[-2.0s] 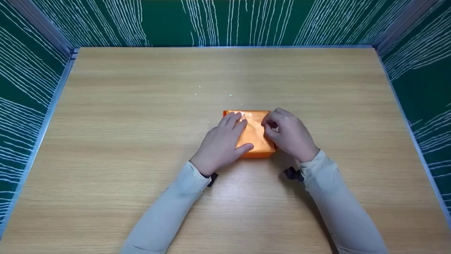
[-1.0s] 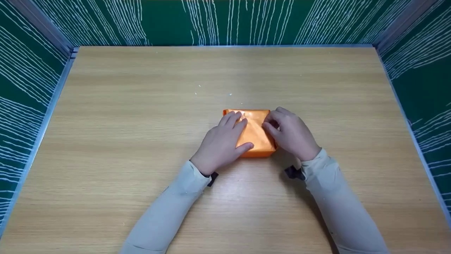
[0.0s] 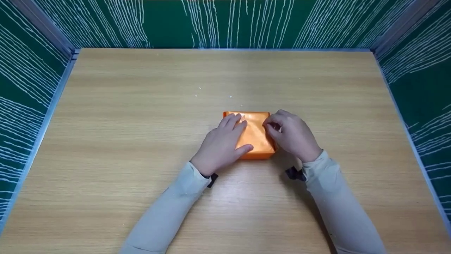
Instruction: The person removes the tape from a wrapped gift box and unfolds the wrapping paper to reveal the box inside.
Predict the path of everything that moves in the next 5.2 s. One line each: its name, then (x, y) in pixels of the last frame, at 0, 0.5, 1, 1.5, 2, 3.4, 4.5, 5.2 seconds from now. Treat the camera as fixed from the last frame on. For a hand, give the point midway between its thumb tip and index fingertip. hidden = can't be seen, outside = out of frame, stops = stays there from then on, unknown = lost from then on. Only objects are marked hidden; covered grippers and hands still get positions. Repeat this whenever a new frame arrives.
right hand: (274, 125) (276, 126) (278, 126) (282, 125) (288, 121) (264, 143) stops

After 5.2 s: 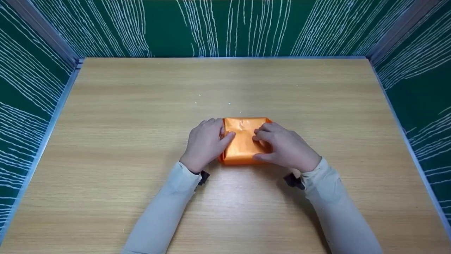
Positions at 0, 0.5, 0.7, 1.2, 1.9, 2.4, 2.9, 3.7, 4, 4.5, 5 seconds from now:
left hand: (237, 134) (237, 135) (237, 134) (235, 132) (235, 132) (233, 131) (232, 131) (233, 128) (231, 130) (226, 127) (218, 127)

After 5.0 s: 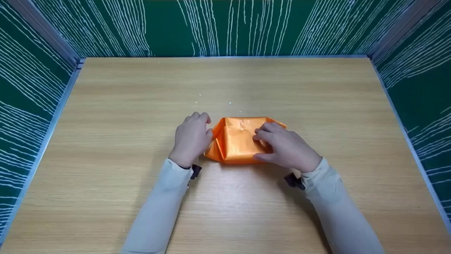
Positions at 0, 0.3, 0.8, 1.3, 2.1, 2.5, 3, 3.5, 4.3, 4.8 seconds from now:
left hand: (218, 126) (210, 133) (208, 136) (234, 125) (248, 138) (249, 139) (248, 138) (249, 139) stops
right hand: (262, 149) (263, 150) (262, 149) (262, 149) (263, 148) (265, 144) (264, 147) (264, 144) (267, 131) (251, 128)

